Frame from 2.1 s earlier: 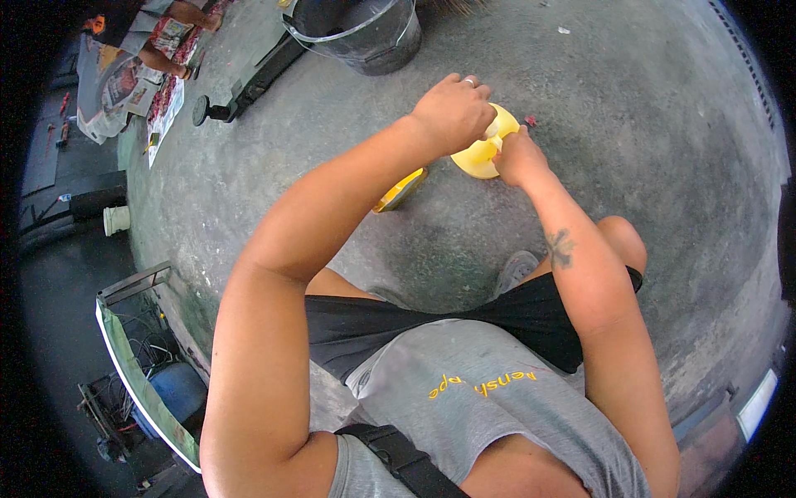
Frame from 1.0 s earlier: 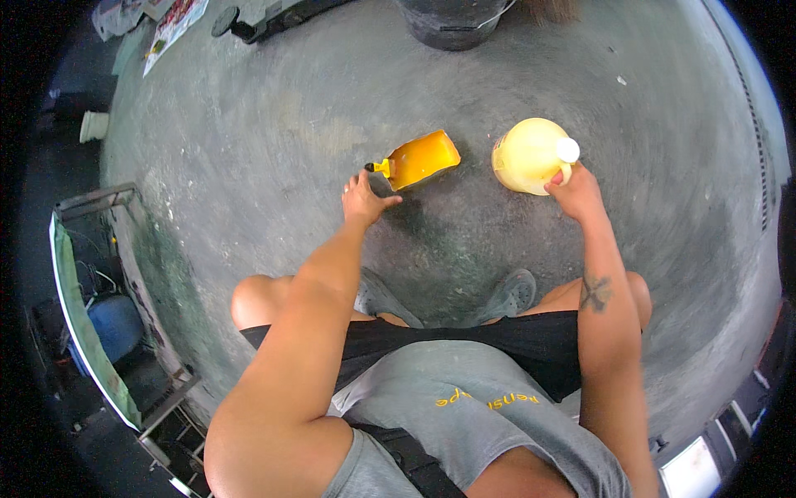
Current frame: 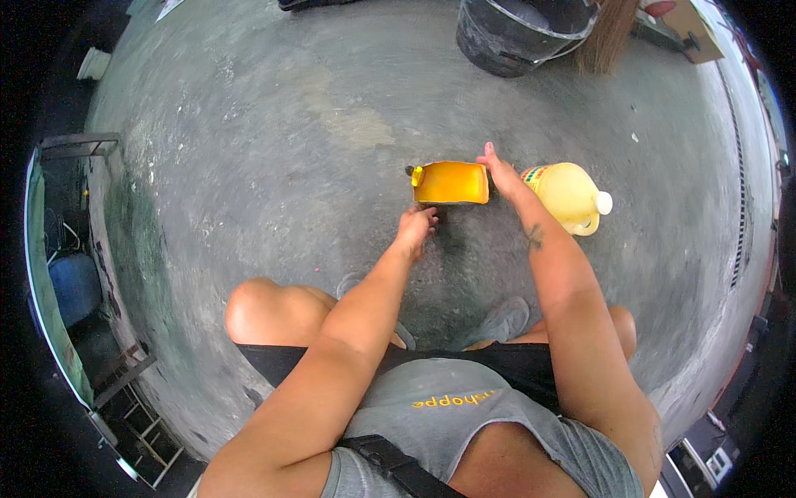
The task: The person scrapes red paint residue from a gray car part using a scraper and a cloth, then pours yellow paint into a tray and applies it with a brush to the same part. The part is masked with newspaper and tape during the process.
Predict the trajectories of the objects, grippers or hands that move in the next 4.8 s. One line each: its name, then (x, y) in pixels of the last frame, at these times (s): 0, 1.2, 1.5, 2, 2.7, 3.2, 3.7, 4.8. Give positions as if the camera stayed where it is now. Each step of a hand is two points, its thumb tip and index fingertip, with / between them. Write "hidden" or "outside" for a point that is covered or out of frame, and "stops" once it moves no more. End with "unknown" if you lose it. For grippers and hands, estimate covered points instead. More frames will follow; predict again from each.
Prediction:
yellow cut-open container tray: (451, 183) (388, 191) (390, 192) (391, 192) (395, 191) (403, 191) (406, 192) (516, 84)
yellow-handled paintbrush: (417, 176) (402, 156) (406, 159) (414, 165) (418, 165) (427, 166) (434, 167) (629, 79)
left hand: (431, 211)/(430, 204) (367, 213)/(375, 216) (363, 212)/(380, 222) (342, 214)/(355, 223) (387, 233)/(350, 210) (409, 227)/(369, 194) (408, 227)/(378, 200) (494, 181)/(439, 13)
right hand: (487, 144)/(479, 161) (440, 193)/(413, 222) (434, 192)/(409, 222) (421, 193)/(400, 224) (433, 190)/(413, 221) (478, 173)/(461, 182) (429, 193)/(434, 188) (612, 107)/(547, 57)

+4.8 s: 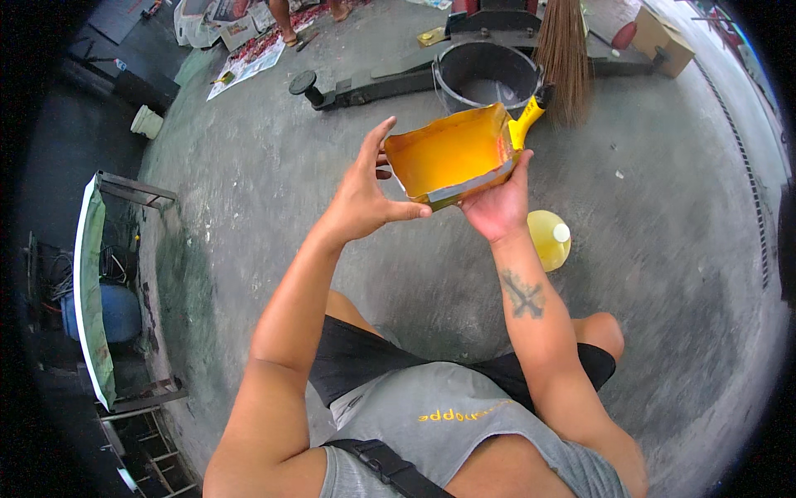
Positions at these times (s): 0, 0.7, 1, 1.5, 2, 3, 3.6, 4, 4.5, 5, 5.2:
yellow cut-open container tray: (451, 157) (483, 155) (482, 172) (463, 195) (453, 183) hidden hidden hidden hidden hidden hidden
yellow-handled paintbrush: (521, 126) (559, 129) (554, 145) (531, 168) (538, 164) hidden hidden hidden hidden hidden hidden
left hand: (428, 215)/(392, 126) (435, 212)/(414, 136) (405, 178)/(433, 166) (414, 204)/(432, 189) (386, 194)/(417, 181) unknown
right hand: (528, 151)/(474, 132) (561, 153)/(511, 127) (557, 164)/(509, 140) (534, 177)/(487, 161) (622, 236)/(567, 219) unknown

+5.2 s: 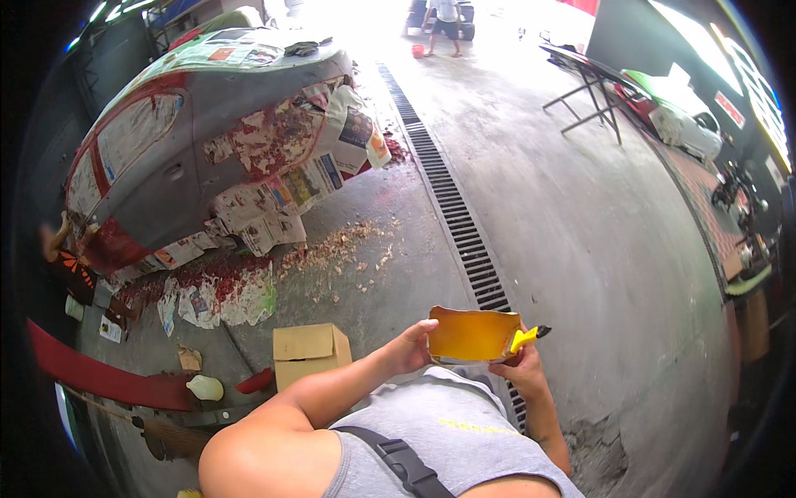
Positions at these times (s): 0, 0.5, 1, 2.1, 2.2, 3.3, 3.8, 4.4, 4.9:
yellow cut-open container tray: (474, 336) (454, 181) (456, 122) (403, 67) (395, 63) (372, 53) (366, 48) stops
yellow-handled paintbrush: (522, 337) (489, 153) (474, 99) (412, 46) (404, 42) (376, 43) (372, 40) stops
left hand: (435, 322)/(457, 326) (427, 177)/(440, 180) (438, 115)/(444, 123) (392, 67)/(394, 71) (386, 63)/(387, 68) (369, 52)/(366, 58) (362, 49)/(359, 53) stops
right hand: (489, 371)/(512, 319) (494, 160)/(494, 139) (475, 102)/(472, 95) (414, 44)/(416, 43) (407, 39)/(408, 39) (377, 37)/(377, 39) (375, 34)/(376, 35) stops

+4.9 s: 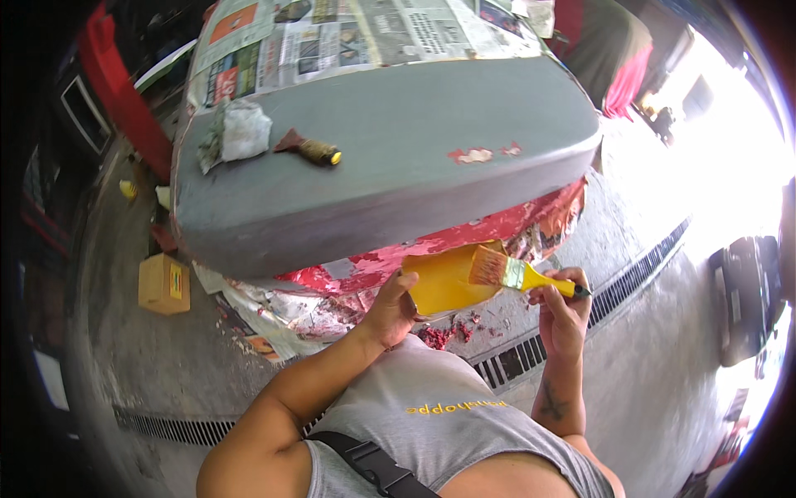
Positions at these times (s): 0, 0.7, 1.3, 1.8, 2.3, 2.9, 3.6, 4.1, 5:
yellow cut-open container tray: (453, 279) (440, 265) (428, 263) (424, 265) (420, 269) (421, 267) (410, 274) (408, 277) (411, 281)
yellow-handled paintbrush: (526, 276) (510, 159) (499, 163) (506, 168) (541, 150) (539, 153) (549, 148) (552, 149) (521, 155)
left hand: (416, 274)/(434, 262) (395, 263)/(415, 252) (384, 264)/(404, 249) (378, 267)/(400, 252) (376, 271)/(400, 259) (380, 271)/(403, 260) (363, 280)/(387, 266) stops
right hand: (547, 288)/(557, 277) (517, 162)/(525, 159) (513, 166)/(521, 163) (514, 172)/(524, 169) (550, 153)/(559, 152) (554, 162)/(560, 158) (562, 145)/(572, 145) (562, 148)/(571, 151) (531, 147)/(544, 148)

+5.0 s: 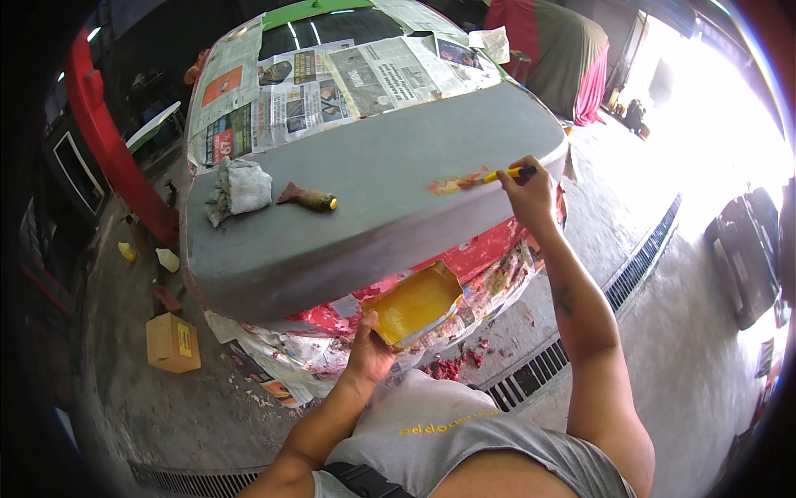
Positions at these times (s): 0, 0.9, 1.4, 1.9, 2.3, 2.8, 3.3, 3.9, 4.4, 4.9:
yellow cut-open container tray: (413, 305) (409, 305) (411, 303) (396, 325) (387, 363) (402, 399) (411, 437) (358, 436) (331, 424) (357, 421)
yellow-handled paintbrush: (491, 177) (500, 161) (516, 157) (538, 224) (430, 363) (427, 409) (437, 446) (378, 446) (356, 435) (363, 421)
left hand: (372, 313)/(389, 298) (371, 312)/(387, 298) (372, 311)/(390, 297) (356, 332)/(376, 318) (354, 360)/(370, 349) (367, 401)/(379, 384) (374, 449)/(387, 426) (322, 444)/(334, 426) (299, 427)/(313, 411) (326, 425)/(334, 408)
right hand: (499, 168)/(511, 167) (510, 160)/(516, 154) (526, 158)/(531, 152) (556, 235)/(558, 229) (441, 369)/(450, 364) (436, 416)/(443, 409) (453, 453)/(454, 449) (394, 456)/(394, 450) (369, 447)/(370, 442) (372, 427)/(372, 418)

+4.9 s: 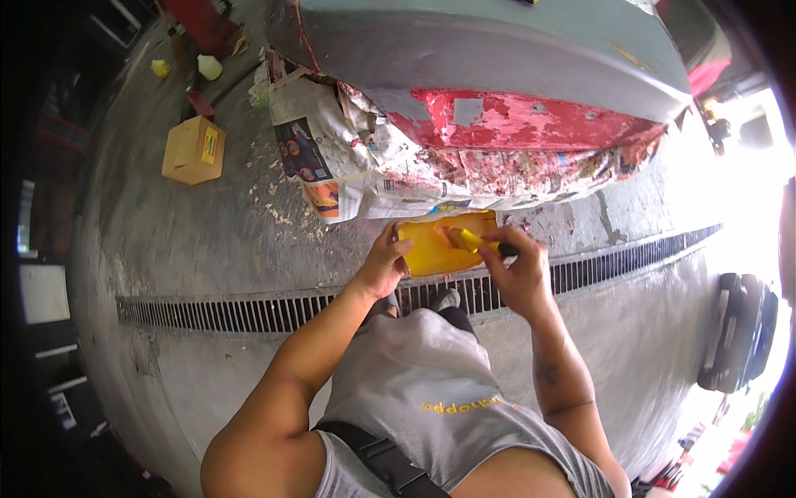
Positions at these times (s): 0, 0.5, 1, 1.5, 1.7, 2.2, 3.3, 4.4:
yellow cut-open container tray: (445, 244) (443, 223) (425, 203) (426, 208) (425, 206) (411, 206) (408, 221) (408, 226)
yellow-handled paintbrush: (473, 242) (471, 232) (464, 202) (469, 200) (471, 194) (466, 156) (431, 129) (412, 118)
left hand: (410, 239)/(416, 222) (410, 229)/(416, 217) (393, 210)/(403, 192) (396, 213)/(406, 194) (396, 209)/(405, 191) (381, 210)/(396, 192) (376, 226)/(389, 209) (377, 230)/(392, 212)
right hand: (481, 252)/(485, 240) (484, 247)/(485, 237) (483, 211)/(478, 208) (486, 206)/(476, 201) (485, 203)/(481, 195) (477, 170)/(477, 159) (446, 138)/(436, 131) (434, 126)/(418, 118)

